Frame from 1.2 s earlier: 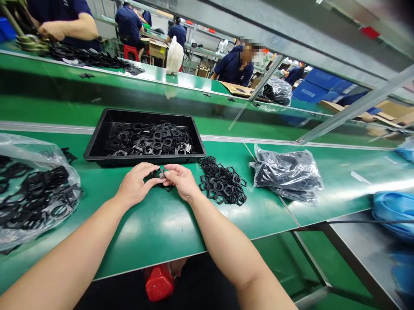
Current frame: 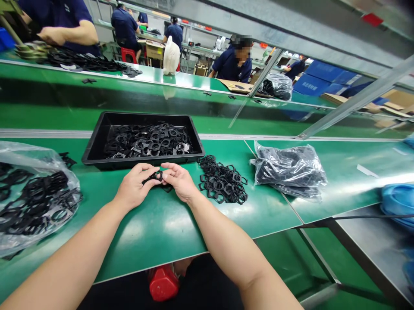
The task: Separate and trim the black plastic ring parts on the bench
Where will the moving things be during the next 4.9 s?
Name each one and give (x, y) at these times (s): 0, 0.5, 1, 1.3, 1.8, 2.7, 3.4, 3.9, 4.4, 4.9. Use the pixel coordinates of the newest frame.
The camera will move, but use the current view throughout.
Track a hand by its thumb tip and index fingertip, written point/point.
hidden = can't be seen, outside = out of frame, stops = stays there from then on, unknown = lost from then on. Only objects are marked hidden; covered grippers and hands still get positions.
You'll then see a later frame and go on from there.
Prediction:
black plastic ring part: (158, 176) (156, 175) (155, 178) (154, 179) (154, 178) (157, 182) (155, 181) (157, 184) stops
left hand: (157, 179)/(160, 170) (153, 170)/(153, 168) (153, 171)/(154, 172) (152, 171)/(153, 174) (155, 172)/(153, 169) (157, 175)/(162, 182) (155, 175)/(162, 180) (156, 177)/(162, 183) (157, 179)/(162, 185) (159, 181)/(163, 186)
right hand: (162, 175)/(162, 166) (160, 176)/(162, 168) (157, 179)/(159, 173) (157, 180)/(159, 173) (158, 178)/(160, 173) (159, 177)/(159, 176) (155, 185)/(153, 185) (159, 178)/(158, 177) (160, 180)/(159, 182) (161, 181)/(161, 183)

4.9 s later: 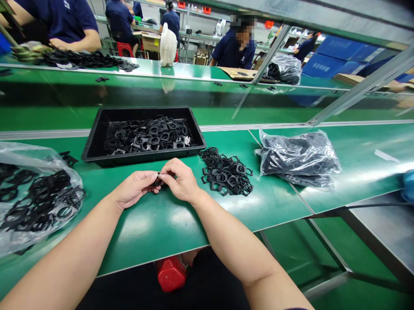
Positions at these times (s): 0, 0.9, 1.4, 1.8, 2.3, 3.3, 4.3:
black plastic ring part: (157, 181) (157, 174) (157, 176) (157, 176) (158, 170) (160, 166) (160, 172)
left hand: (159, 175)/(164, 180) (154, 173)/(164, 167) (155, 174)/(164, 173) (155, 170)/(162, 176) (160, 177)/(162, 175) (159, 174)/(158, 166) (158, 178)/(161, 172)
right hand: (160, 175)/(161, 177) (161, 171)/(162, 173) (161, 170)/(161, 168) (161, 170)/(160, 168) (162, 170)/(160, 168) (164, 169)/(163, 164) (163, 173)/(160, 174)

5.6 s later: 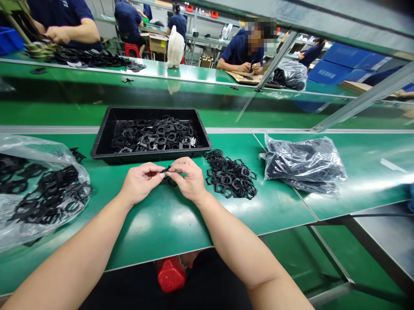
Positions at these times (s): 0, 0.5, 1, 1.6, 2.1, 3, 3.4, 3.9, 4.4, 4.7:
thin black ring: (172, 182) (172, 182) (172, 182) hidden hidden (170, 179) (170, 182) (174, 180) (165, 179) (167, 169)
black plastic ring part: hidden hidden hidden hidden hidden hidden hidden (79, 191) (138, 167) (161, 166)
left hand: (164, 175)/(164, 171) (164, 177)/(167, 173) (162, 174)/(165, 170) (164, 172)/(160, 169) (165, 176)/(160, 177) (158, 168)/(159, 166) (148, 170)/(149, 168) (91, 196)/(86, 187) (145, 170)/(147, 157) (162, 172)/(163, 159)
right hand: (168, 172)/(168, 172) (170, 171)/(171, 173) (170, 166)/(171, 164) (167, 171)/(169, 172) (168, 176)/(170, 175) (170, 181)/(170, 177) (171, 176)/(172, 172) (174, 174)/(172, 171) (165, 174)/(166, 169) (166, 167)/(168, 163)

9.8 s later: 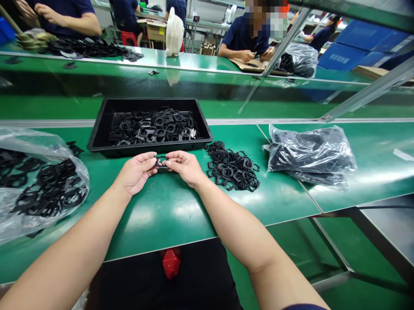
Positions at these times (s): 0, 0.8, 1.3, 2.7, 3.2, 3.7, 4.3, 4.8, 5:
left hand: (158, 161)/(156, 155) (162, 161)/(166, 165) (163, 163)/(168, 163) (161, 164)/(166, 156) (162, 165)/(166, 158) (161, 161)/(167, 161) (164, 166)/(163, 157) (165, 167)/(166, 160) (165, 166)/(168, 162)

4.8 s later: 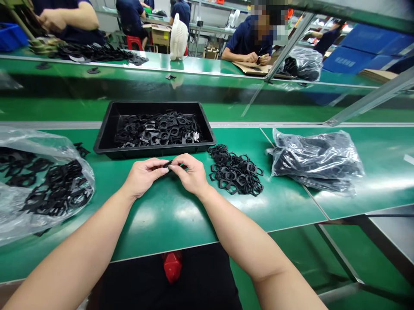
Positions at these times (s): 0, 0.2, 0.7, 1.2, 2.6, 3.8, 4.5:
right hand: (172, 166)/(172, 168) (173, 165)/(173, 163) (172, 164)/(170, 161) (174, 162)/(173, 161) (175, 165)/(168, 163) (173, 168)/(172, 168) (190, 155)/(197, 143)

